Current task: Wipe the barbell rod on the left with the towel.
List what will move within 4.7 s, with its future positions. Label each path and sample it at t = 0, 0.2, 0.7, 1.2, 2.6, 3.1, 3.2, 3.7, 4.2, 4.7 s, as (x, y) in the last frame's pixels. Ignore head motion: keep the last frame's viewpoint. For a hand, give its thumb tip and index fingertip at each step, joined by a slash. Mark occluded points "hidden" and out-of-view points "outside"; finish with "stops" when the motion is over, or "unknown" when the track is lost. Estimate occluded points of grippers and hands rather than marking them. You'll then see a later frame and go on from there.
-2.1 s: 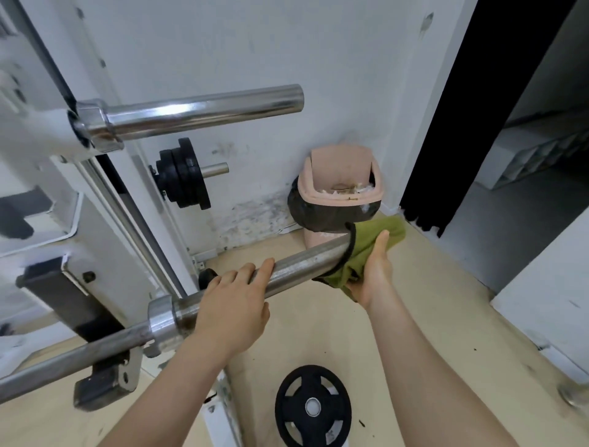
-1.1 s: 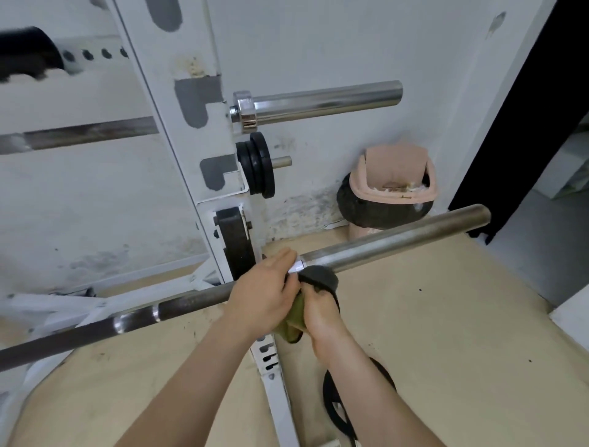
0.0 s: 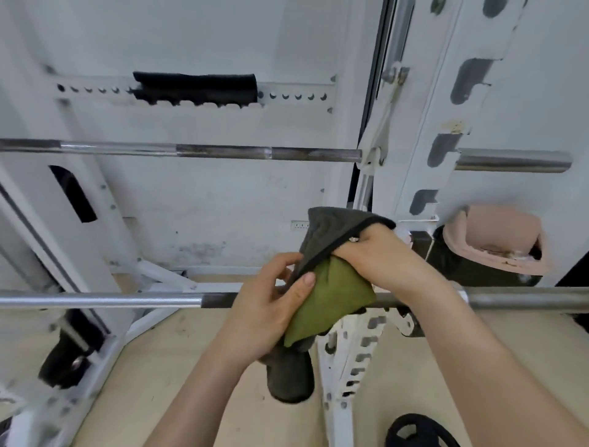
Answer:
green and dark gray towel: (324, 290) (290, 288) (247, 254) (255, 340) (307, 319) (300, 321) (298, 314) (252, 329) (348, 317) (346, 326)
left hand: (310, 272)/(312, 257) (259, 264)/(272, 258) (211, 191)/(225, 188) (197, 285)/(191, 290) (233, 272)/(245, 264) (292, 302)/(286, 294) (278, 305)/(271, 301) (247, 307)/(239, 303) (352, 299)/(350, 295) (343, 311)/(332, 306)
right hand: (317, 239)/(310, 235) (281, 237)/(281, 218) (235, 216)/(231, 207) (231, 308)/(238, 300) (235, 314)/(242, 290) (303, 316)/(306, 284) (303, 315)/(305, 274) (391, 291)/(386, 276) (429, 283)/(430, 276) (435, 284)/(436, 278)

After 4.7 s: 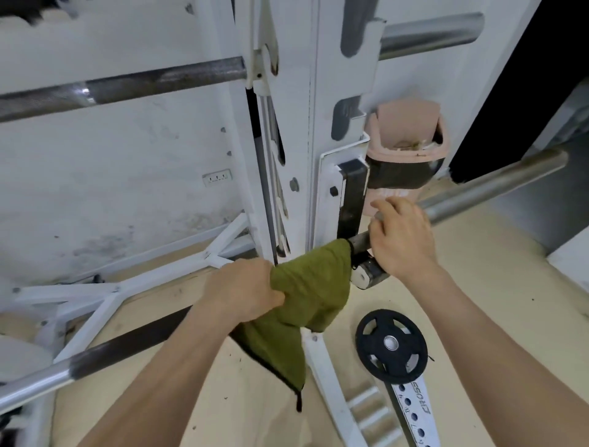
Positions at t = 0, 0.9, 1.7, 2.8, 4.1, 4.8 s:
green and dark gray towel: (293, 304) (355, 232) (365, 278) (303, 324) (130, 376) (173, 344)
left hand: (284, 288)/(270, 287) (351, 197)/(365, 202) (316, 255)/(301, 262) (327, 273)/(315, 252) (108, 347)/(111, 344) (103, 392)/(114, 321)
right hand: (377, 217)/(375, 208) (350, 231)/(356, 188) (380, 236)/(383, 241) (335, 275)/(335, 247) (106, 386)/(70, 320) (230, 321)/(222, 301)

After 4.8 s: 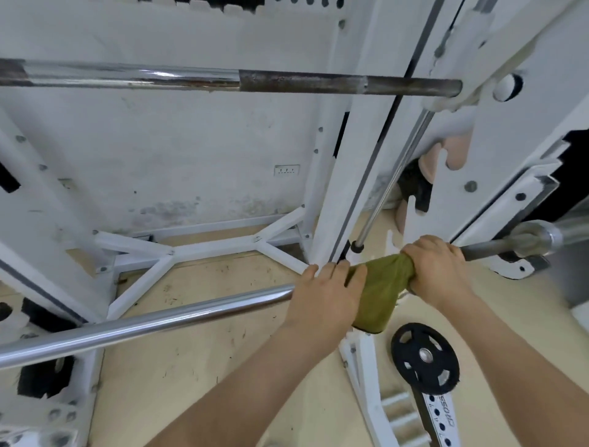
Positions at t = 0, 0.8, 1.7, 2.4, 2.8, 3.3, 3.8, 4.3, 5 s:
green and dark gray towel: (377, 288) (5, 411) outside outside outside outside outside outside outside
left hand: (334, 309)/(355, 257) outside outside outside outside outside outside outside outside
right hand: (411, 281)/(403, 265) outside outside outside outside outside (5, 354)/outside (3, 395)/(6, 373) outside

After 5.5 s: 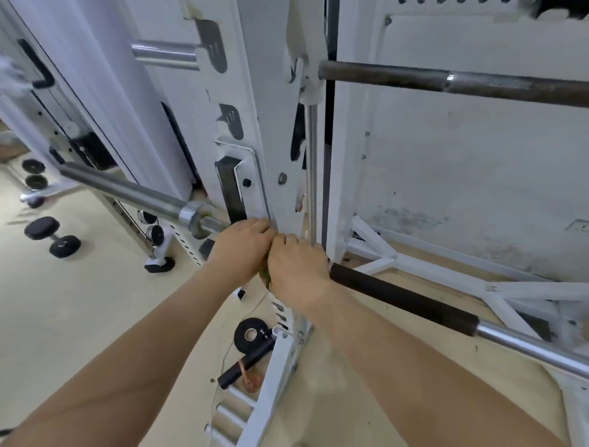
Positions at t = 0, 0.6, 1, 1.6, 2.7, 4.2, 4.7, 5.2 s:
green and dark gray towel: (266, 272) (303, 284) (409, 327) outside outside outside outside outside
left hand: (252, 261)/(263, 244) (371, 282)/(368, 286) (535, 391)/(531, 363) outside outside outside outside outside
right hand: (277, 264)/(281, 237) (383, 297)/(387, 286) (585, 413)/(575, 375) outside outside outside outside unknown

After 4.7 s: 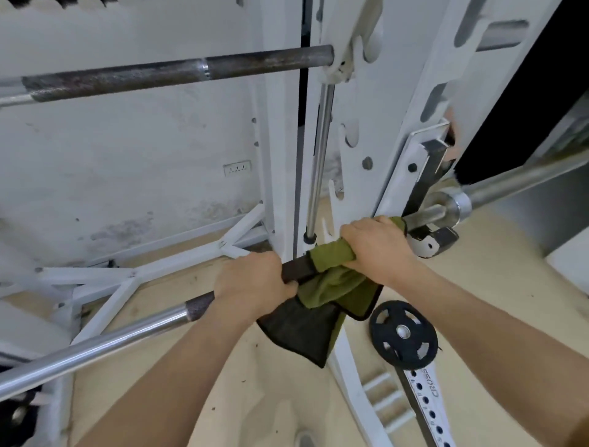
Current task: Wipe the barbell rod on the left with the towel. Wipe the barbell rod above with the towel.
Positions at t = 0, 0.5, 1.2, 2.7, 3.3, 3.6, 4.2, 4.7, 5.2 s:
green and dark gray towel: (333, 290) (400, 248) (415, 251) (331, 270) (154, 383) outside outside outside (9, 184)
left hand: (292, 283)/(272, 281) (304, 278)/(293, 274) (326, 261)/(312, 263) (300, 289)/(303, 251) (140, 402)/(144, 334) outside outside outside outside
right hand: (352, 258)/(358, 245) (443, 224)/(411, 213) (448, 207)/(441, 204) (306, 281)/(306, 279) (131, 366)/(131, 367) outside outside outside outside

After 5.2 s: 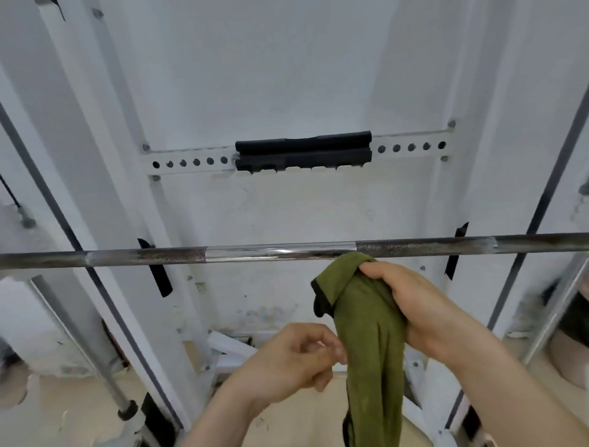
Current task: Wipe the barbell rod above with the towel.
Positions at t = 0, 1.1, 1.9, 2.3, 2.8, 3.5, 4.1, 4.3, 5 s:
green and dark gray towel: (368, 341) (383, 304) (188, 314) (244, 315) (340, 298) (342, 312) (329, 284) (319, 291) (311, 293)
left hand: (343, 343)/(343, 350) (226, 243)/(236, 240) (194, 273)/(193, 240) (239, 277)/(227, 244) (321, 266)/(315, 246) (311, 262)/(306, 233) (328, 266)/(321, 232) (288, 264)/(285, 240) (340, 256)/(325, 256)
right hand: (364, 265)/(347, 279) (367, 252)/(373, 246) (204, 255)/(203, 249) (334, 272)/(342, 248) (356, 253)/(362, 253) (341, 270)/(337, 237) (383, 220)/(357, 209) (384, 221)/(367, 203) (360, 216)/(367, 240)

